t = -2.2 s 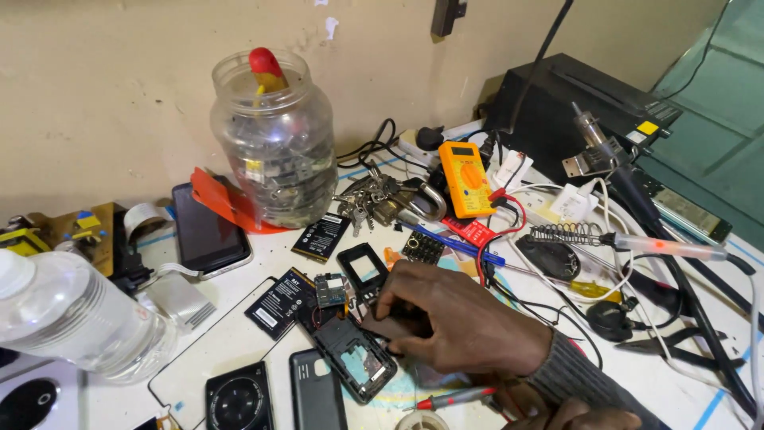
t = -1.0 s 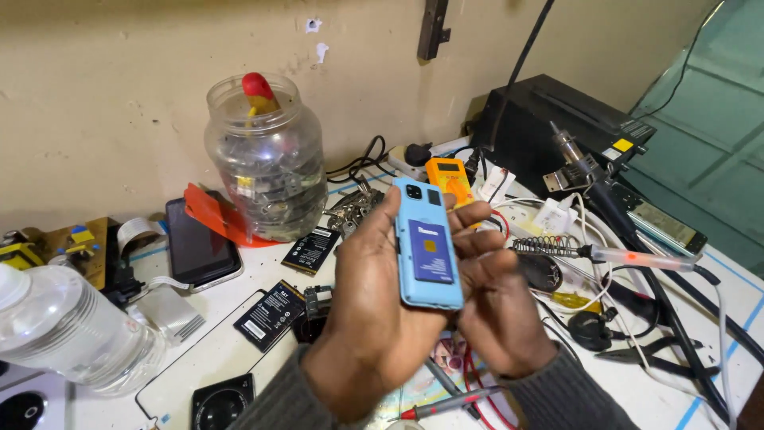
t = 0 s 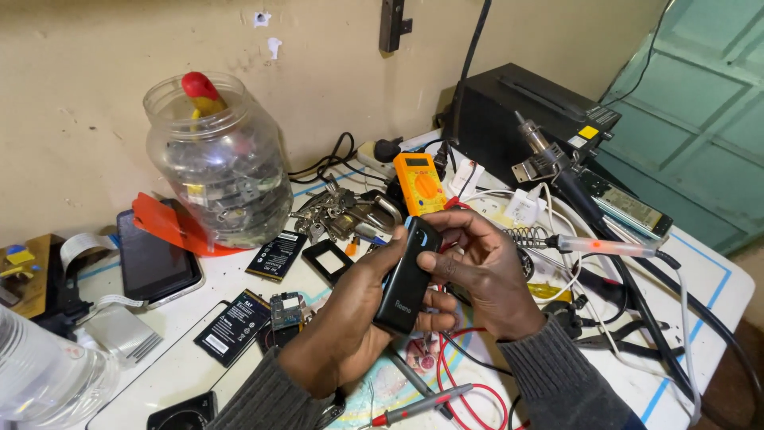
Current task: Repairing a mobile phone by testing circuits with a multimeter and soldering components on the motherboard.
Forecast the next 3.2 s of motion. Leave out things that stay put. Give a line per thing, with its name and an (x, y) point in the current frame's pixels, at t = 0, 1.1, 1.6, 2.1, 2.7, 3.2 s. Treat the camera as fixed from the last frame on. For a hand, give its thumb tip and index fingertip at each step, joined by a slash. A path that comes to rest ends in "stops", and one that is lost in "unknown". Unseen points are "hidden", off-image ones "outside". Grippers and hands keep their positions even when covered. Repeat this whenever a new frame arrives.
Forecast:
blue keypad phone with black front: (402, 272) (417, 264) (412, 278) (418, 267) stops
left hand: (404, 224)/(444, 253) (429, 258)/(413, 246) (414, 252)/(415, 265) (428, 283)/(428, 255) (420, 287)/(425, 258) (427, 280)/(427, 260)
right hand: (422, 259)/(426, 222) (443, 234)/(419, 219) (440, 233)/(426, 226) (451, 229)/(435, 223) stops

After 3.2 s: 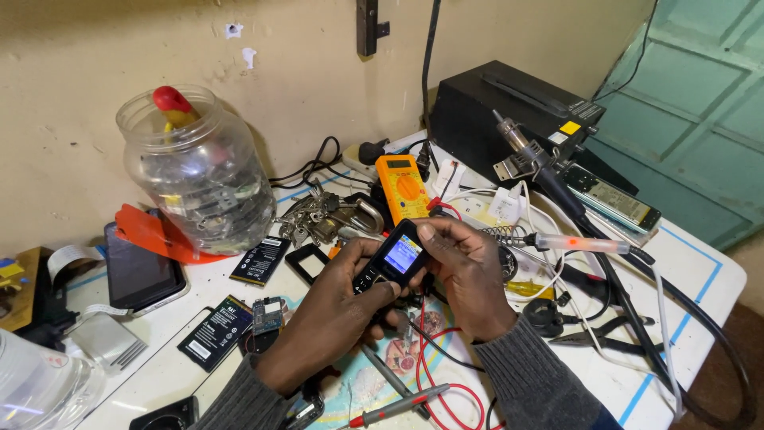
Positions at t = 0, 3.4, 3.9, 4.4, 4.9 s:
blue keypad phone with black front: (390, 265) (643, 170) (604, 205) stops
small phone motherboard: (269, 314) (269, 314) (269, 314) (269, 314) (273, 339)
right hand: (420, 232)/(410, 228) (623, 200)/(642, 169) (609, 192)/(622, 177) (598, 188)/(596, 148) (359, 339)/(363, 310)

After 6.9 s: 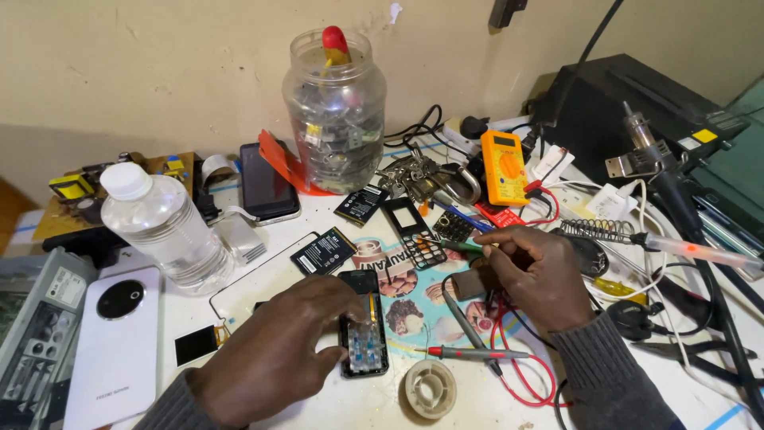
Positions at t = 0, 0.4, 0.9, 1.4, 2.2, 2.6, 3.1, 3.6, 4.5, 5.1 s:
black phone inner housing: (362, 322) (362, 323) (363, 345) (365, 347) (372, 345) (399, 287) (405, 280) (398, 283) (398, 283) (373, 330)
small phone motherboard: (364, 346) (363, 346) (359, 367) (356, 367) (366, 294) (359, 274) (367, 296) (377, 324) (377, 324) (405, 301)
soldering iron with translucent glowing handle: (695, 251) (695, 251) (689, 252) (734, 248) (552, 294) (481, 354) (526, 341) (562, 322) (507, 321) (445, 303)
solder wire spool: (430, 388) (430, 388) (430, 388) (430, 388) (430, 388) (430, 388) (480, 331) (516, 306) (537, 303) (537, 303)
small LCD screen with ribbon cable: (196, 345) (196, 345) (196, 345) (196, 345) (196, 345) (196, 345) (196, 345) (244, 322) (344, 276) (362, 290)
red and grey multimeter probe: (477, 354) (477, 354) (477, 354) (477, 354) (477, 354) (478, 345) (480, 333) (482, 317) (487, 322) (493, 328)
black and grey multimeter probe: (470, 331) (470, 331) (470, 331) (470, 331) (470, 331) (474, 328) (479, 325) (485, 321) hidden hidden
left hand: (347, 351)/(373, 318) (360, 381)/(371, 318) (356, 377)/(370, 339) (349, 411)/(358, 349) (360, 271)/(365, 278) (347, 266)/(361, 256) (387, 327)/(369, 336) (240, 309)/(247, 317) (336, 269)/(340, 273) (359, 281)/(360, 294)
right hand: (492, 247)/(479, 237) (682, 274)/(658, 298) (713, 247)/(696, 234) (752, 306)/(736, 293) (534, 278)/(553, 283) (438, 404)/(447, 353) (489, 350)/(489, 320) (534, 322)/(523, 296) (471, 315)/(464, 296) (429, 329)/(429, 291)

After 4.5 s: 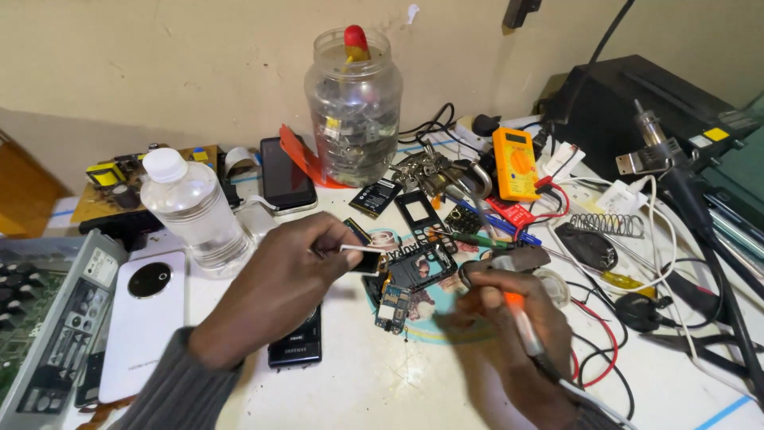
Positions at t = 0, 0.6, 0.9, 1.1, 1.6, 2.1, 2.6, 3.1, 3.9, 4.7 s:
rectangular sharpening stone: (516, 262) (516, 262) (516, 262) (516, 262) (516, 262) (516, 262) (516, 262) (516, 262) (533, 233) (458, 223)
black phone inner housing: (413, 270) (391, 307) (408, 309) stops
small phone motherboard: (393, 308) (418, 286) (438, 300) stops
soldering iron with translucent glowing handle: (516, 305) (456, 288) (574, 273) (589, 280) (552, 286) (547, 256) (550, 260) (576, 255) (604, 276) (636, 296)
solder wire spool: (549, 288) (549, 288) (542, 288) (550, 281) (462, 268) (449, 303) (399, 289) (294, 224) (430, 389) (430, 389)
small LCD screen with ribbon cable: (362, 259) (378, 274) (382, 304) (380, 304) hidden hidden hidden (376, 302) stops
red and grey multimeter probe: (499, 296) (507, 292) (507, 292) (507, 292) (507, 292) (507, 292) (507, 292) (507, 292) (536, 303) (531, 302)
black and grey multimeter probe: hidden hidden (498, 304) (498, 304) (498, 304) (498, 304) (498, 304) (498, 304) (515, 310) (510, 301)
left hand: (355, 251)/(357, 257) (375, 265)/(375, 278) (376, 291)/(377, 304) (387, 288)/(381, 285) (469, 304)/(464, 242) (440, 319)/(470, 287) (430, 266)/(424, 284) (322, 179)/(311, 216) (505, 269)/(495, 294) (449, 239)/(458, 211)
right hand: (482, 298)/(475, 281) (440, 313)/(441, 277) (531, 284)/(541, 264) (537, 283)/(564, 265) (485, 299)/(526, 273) (483, 269)/(513, 247) (496, 263)/(520, 245) (592, 238)/(549, 225) (555, 244)/(571, 235) (591, 276)/(590, 262)

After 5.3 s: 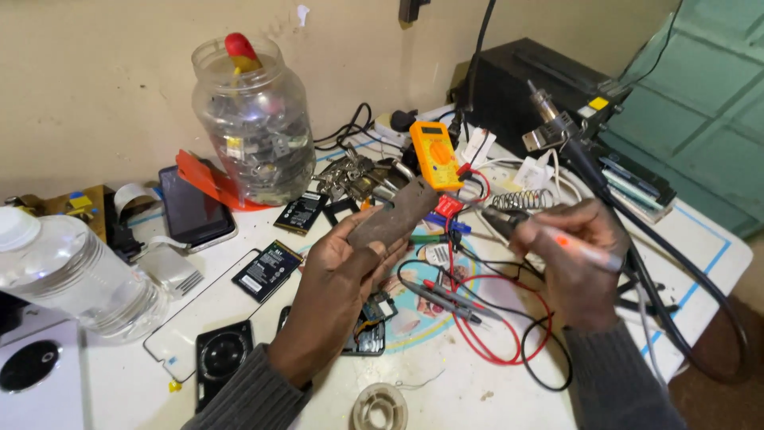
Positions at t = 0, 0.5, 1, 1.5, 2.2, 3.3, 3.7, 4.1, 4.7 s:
rectangular sharpening stone: (392, 219) (382, 220) (356, 218) (348, 270) stops
small phone motherboard: (378, 307) (378, 307) (378, 307) (378, 307) (378, 307) (364, 317) (383, 333) (383, 337) (379, 328)
soldering iron with translucent glowing handle: (565, 242) (520, 271) (555, 255) (500, 340) (515, 386) (416, 300) (421, 291) (418, 307) (432, 300)
solder wire spool: (380, 408) (380, 408) (380, 408) (383, 416) (362, 403) (304, 344) (339, 354) (337, 364) (340, 372)
left hand: (381, 248)/(382, 210) (372, 247)/(375, 209) (353, 255)/(340, 201) outside/(393, 371) (400, 408)/(401, 351) (345, 339)/(337, 353) (368, 346)/(363, 354) (370, 355)/(364, 357) (374, 355)/(362, 364)
right hand: (511, 239)/(538, 237) (492, 253)/(507, 250) (519, 244)/(534, 241) (448, 349)/(445, 322) (454, 375)/(458, 360) (380, 323)/(379, 288) (388, 299)/(379, 274) (397, 336)/(384, 288) (388, 322)/(394, 286)

